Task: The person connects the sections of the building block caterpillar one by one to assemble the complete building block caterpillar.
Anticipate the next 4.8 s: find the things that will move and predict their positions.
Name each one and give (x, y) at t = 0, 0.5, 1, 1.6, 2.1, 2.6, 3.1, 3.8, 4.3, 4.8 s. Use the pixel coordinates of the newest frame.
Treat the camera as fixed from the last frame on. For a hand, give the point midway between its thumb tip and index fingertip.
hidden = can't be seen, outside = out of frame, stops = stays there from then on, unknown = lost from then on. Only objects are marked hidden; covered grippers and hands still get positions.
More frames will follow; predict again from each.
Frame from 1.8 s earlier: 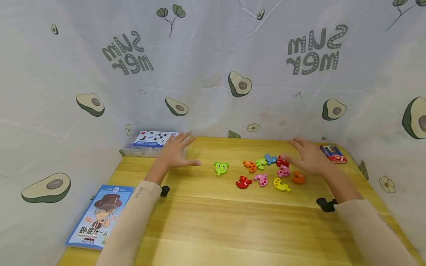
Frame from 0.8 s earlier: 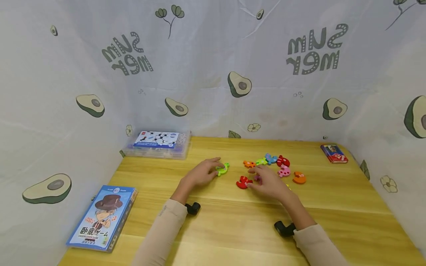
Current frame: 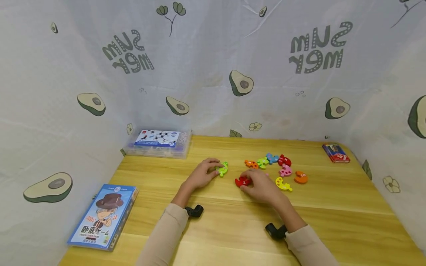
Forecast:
red caterpillar body block: (242, 182) (230, 177) (226, 177) (224, 177) (223, 178) (223, 177) (222, 177) (221, 176) stops
orange caterpillar body block: (252, 165) (252, 165) (252, 165) (252, 165) (252, 165) (252, 165) (243, 170) (242, 175) (237, 177) (228, 177)
right hand: (249, 184) (235, 180) (231, 179) (231, 178) (234, 175) (259, 169) (252, 176) (248, 177) (243, 178) (235, 180)

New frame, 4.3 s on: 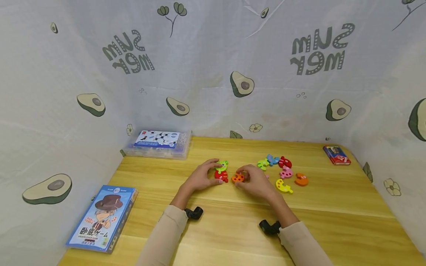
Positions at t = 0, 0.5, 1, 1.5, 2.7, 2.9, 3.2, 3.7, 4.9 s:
orange caterpillar body block: (238, 178) (229, 178) (228, 179) stops
pink caterpillar body block: (264, 180) (264, 180) (264, 180) (264, 180) (264, 181) (263, 181) (256, 179) (247, 175) (234, 176)
right hand: (244, 179) (236, 181) (235, 182) (235, 182) (270, 184) (269, 184) (263, 182) (253, 177) (239, 180)

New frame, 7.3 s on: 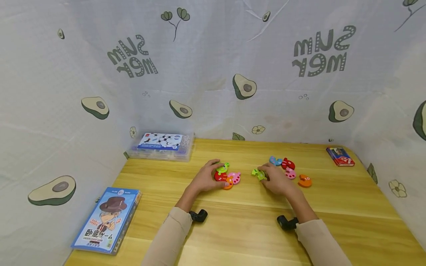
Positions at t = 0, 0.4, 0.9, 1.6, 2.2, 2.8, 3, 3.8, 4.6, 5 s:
orange caterpillar body block: (228, 183) (227, 183) (227, 182) (227, 182) (227, 182) (227, 183) (227, 183) (224, 182) (221, 178) (221, 178)
green caterpillar body block: (258, 174) (256, 173) (251, 171) (247, 173) (242, 172) (240, 173) (240, 173) (237, 172) (235, 170) (235, 169)
blue caterpillar body block: (276, 161) (276, 161) (276, 161) (276, 161) (276, 161) (276, 161) (276, 161) (273, 161) (263, 171) (261, 171)
right hand: (268, 175) (264, 176) (260, 175) (254, 175) (249, 175) (247, 177) (249, 174) (277, 165) (270, 172) (268, 172)

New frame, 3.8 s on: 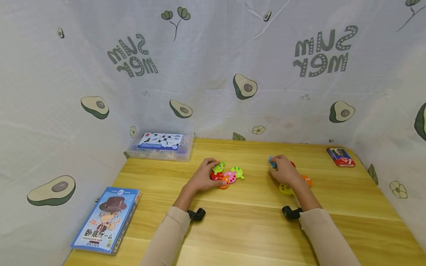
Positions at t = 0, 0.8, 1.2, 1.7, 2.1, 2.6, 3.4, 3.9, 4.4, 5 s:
blue caterpillar body block: (273, 162) (263, 171) (261, 172) (260, 173) (256, 174) (247, 173) (240, 174) stops
right hand: (278, 166) (270, 173) (268, 172) (268, 174) (263, 174) (254, 173) (248, 175) (248, 176) (263, 174) (284, 181)

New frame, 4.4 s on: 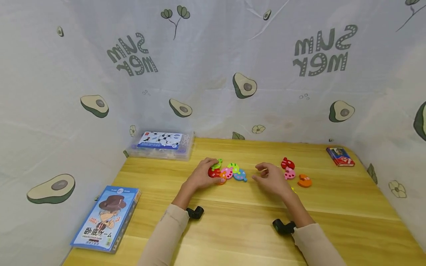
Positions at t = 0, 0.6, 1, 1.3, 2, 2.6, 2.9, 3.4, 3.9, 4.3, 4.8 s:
yellow caterpillar body block: (286, 187) (285, 187) (285, 186) (284, 187) (281, 189) (277, 186) (271, 181) (258, 176) (247, 177) stops
right hand: (263, 173) (283, 181) (289, 187) (287, 190) (291, 191) (285, 188) (278, 183) (265, 178) (255, 179) stops

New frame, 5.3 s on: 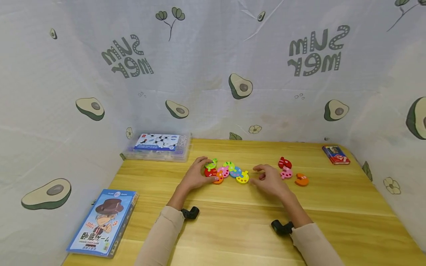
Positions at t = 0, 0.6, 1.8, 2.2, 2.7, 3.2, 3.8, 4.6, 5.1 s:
red caterpillar body block: (285, 163) (283, 162) (275, 161) (274, 162) (272, 161) (263, 163) (253, 168) (249, 169) (249, 170)
right hand: (260, 175) (284, 163) (283, 162) (282, 165) (280, 165) (271, 166) (260, 171) (256, 172) (256, 173)

